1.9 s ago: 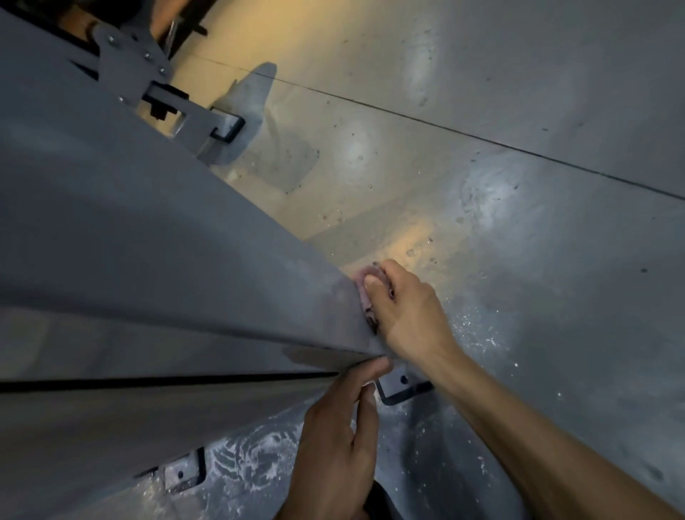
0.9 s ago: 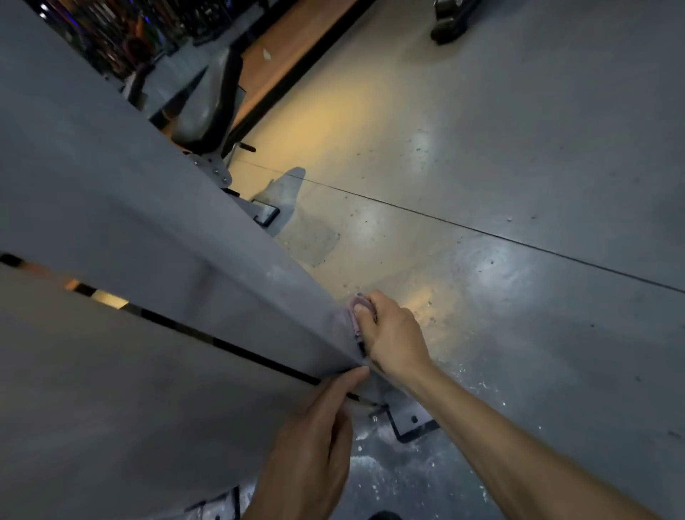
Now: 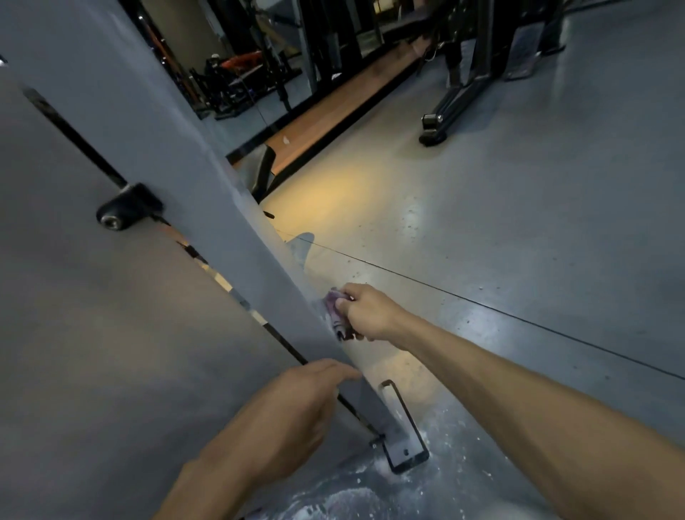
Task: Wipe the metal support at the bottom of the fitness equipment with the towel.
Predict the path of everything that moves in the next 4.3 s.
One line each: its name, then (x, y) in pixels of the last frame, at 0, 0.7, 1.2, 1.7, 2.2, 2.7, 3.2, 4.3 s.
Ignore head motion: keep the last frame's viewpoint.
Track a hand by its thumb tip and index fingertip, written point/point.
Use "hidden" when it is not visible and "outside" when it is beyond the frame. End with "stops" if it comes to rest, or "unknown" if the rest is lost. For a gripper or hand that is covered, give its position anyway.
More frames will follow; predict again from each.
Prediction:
small purple towel: (337, 312) (345, 328) (330, 308) (285, 239) (287, 236) (264, 206) (205, 137) (147, 97)
left hand: (329, 384)/(362, 369) (302, 361)/(323, 360) (289, 351)/(316, 347) (255, 322)/(284, 304) (242, 306)/(264, 282) (247, 292)/(268, 261) (247, 289)/(268, 265) (254, 284)/(265, 263)
right hand: (342, 300)/(342, 312) (345, 313)/(343, 330) (335, 292)/(332, 309) (300, 224)/(290, 244) (294, 221)/(284, 232) (272, 186)/(260, 210) (224, 117)/(215, 162) (163, 69)/(151, 107)

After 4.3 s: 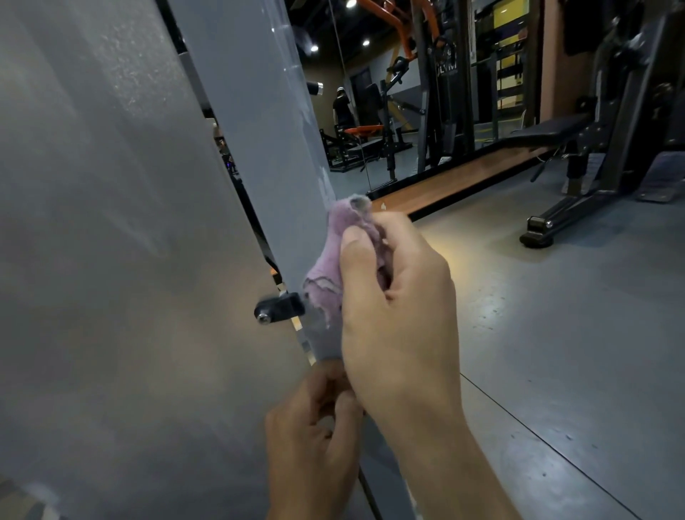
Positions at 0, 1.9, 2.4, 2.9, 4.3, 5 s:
small purple towel: (338, 252) (266, 335) (262, 331) (388, 291) (393, 372) (397, 391)
right hand: (357, 233)/(339, 260) (243, 328)/(247, 338) (248, 313)/(244, 318) (399, 260)/(386, 274) (387, 354)/(395, 385) (407, 373)/(408, 400)

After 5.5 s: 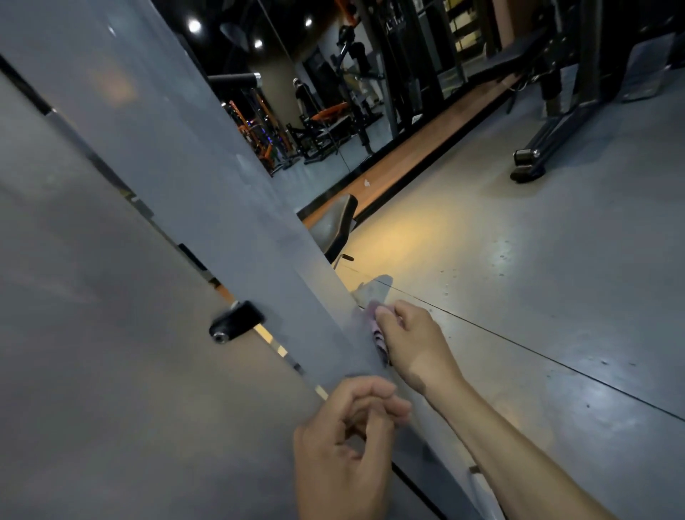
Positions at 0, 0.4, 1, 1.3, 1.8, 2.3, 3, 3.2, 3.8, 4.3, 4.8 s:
small purple towel: (378, 330) (363, 301) (326, 253) (336, 269) (258, 186) (165, 73) (234, 155) outside outside outside outside
left hand: (374, 406)/(396, 390) (323, 351)/(354, 336) (215, 280)/(252, 273) (189, 258)/(228, 248) (191, 258)/(229, 249) (153, 214)/(204, 224) (108, 163)/(160, 172) (110, 166)/(169, 182) (113, 170)/(169, 176) (120, 174)/(170, 182) (135, 183)/(126, 166)
right hand: (382, 307)/(391, 334) (366, 288)/(381, 314) (329, 231)/(344, 263) (325, 242)/(336, 267) (252, 139)/(280, 182) (165, 11)/(186, 62) (208, 89)/(254, 158) outside outside outside outside

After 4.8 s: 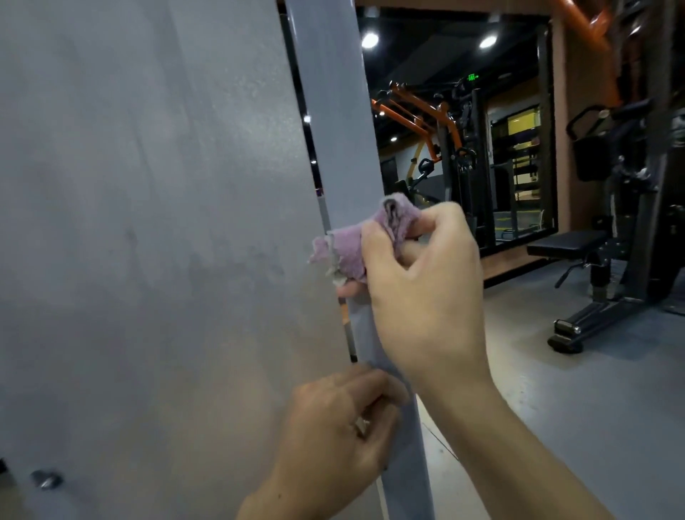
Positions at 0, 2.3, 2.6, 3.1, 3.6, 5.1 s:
small purple towel: (359, 242) (426, 402) (414, 330) (405, 266) (392, 203) (375, 116)
left hand: (391, 395)/(401, 395) (394, 411)/(413, 426) (396, 417)/(418, 425) (400, 413)/(423, 431) (393, 336)/(422, 353) (379, 294)/(409, 308)
right hand: (370, 221)/(392, 231) (432, 379)/(435, 410) (417, 313)/(429, 339) (412, 248)/(407, 279) (399, 180)/(396, 208) (390, 66)/(380, 111)

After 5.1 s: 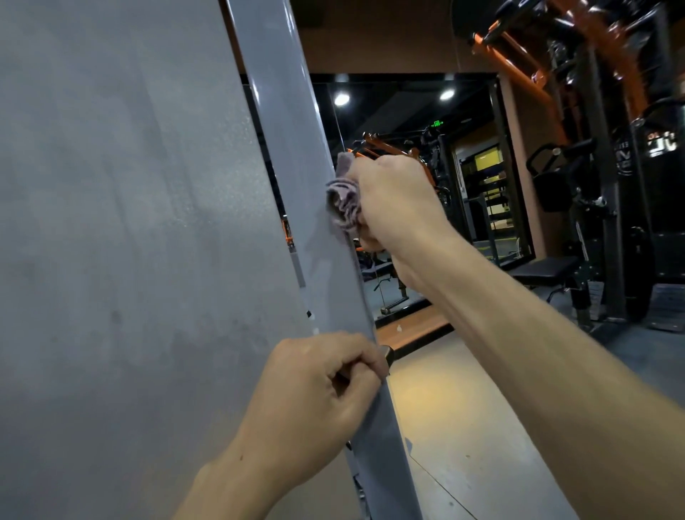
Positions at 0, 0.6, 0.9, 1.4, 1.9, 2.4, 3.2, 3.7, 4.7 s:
small purple towel: (344, 196) (346, 176) (342, 228) (303, 192) (298, 206) (352, 195) (338, 163) (331, 124) (344, 165)
left hand: (359, 362)/(388, 375) (349, 343)/(376, 353) (351, 350)/(375, 360) (345, 350)/(371, 360) (344, 339)/(368, 350) (351, 336)/(377, 350) (361, 325)/(392, 341) (364, 325)/(390, 344) (357, 334)/(382, 346)
right hand: (352, 158)/(348, 191) (347, 138)/(351, 175) (368, 239)/(346, 217) (312, 199)/(304, 191) (315, 207)/(306, 208) (347, 186)/(337, 165) (345, 142)/(339, 158) (339, 108)/(335, 113) (346, 140)/(345, 189)

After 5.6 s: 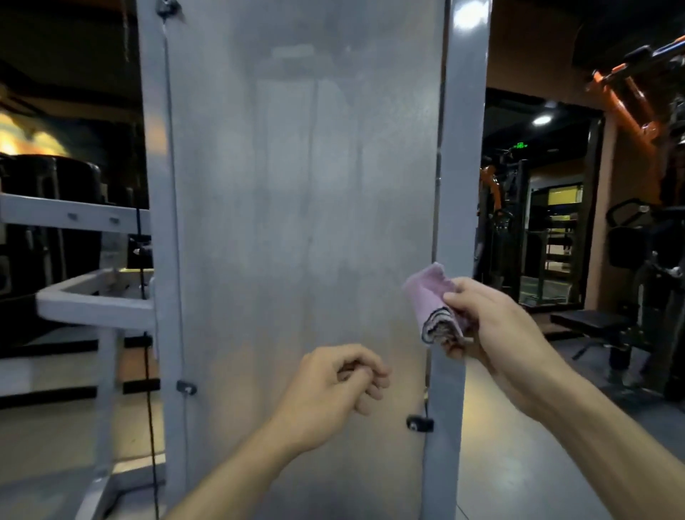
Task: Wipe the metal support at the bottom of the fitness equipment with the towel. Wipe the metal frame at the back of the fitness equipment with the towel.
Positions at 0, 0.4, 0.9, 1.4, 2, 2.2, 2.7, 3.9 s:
small purple towel: (437, 308) (301, 418) outside outside outside outside outside outside
left hand: (360, 373)/(383, 381) (261, 397)/(275, 410) outside outside outside outside outside outside
right hand: (447, 302)/(435, 315) (310, 399)/(291, 425) outside outside outside outside outside outside

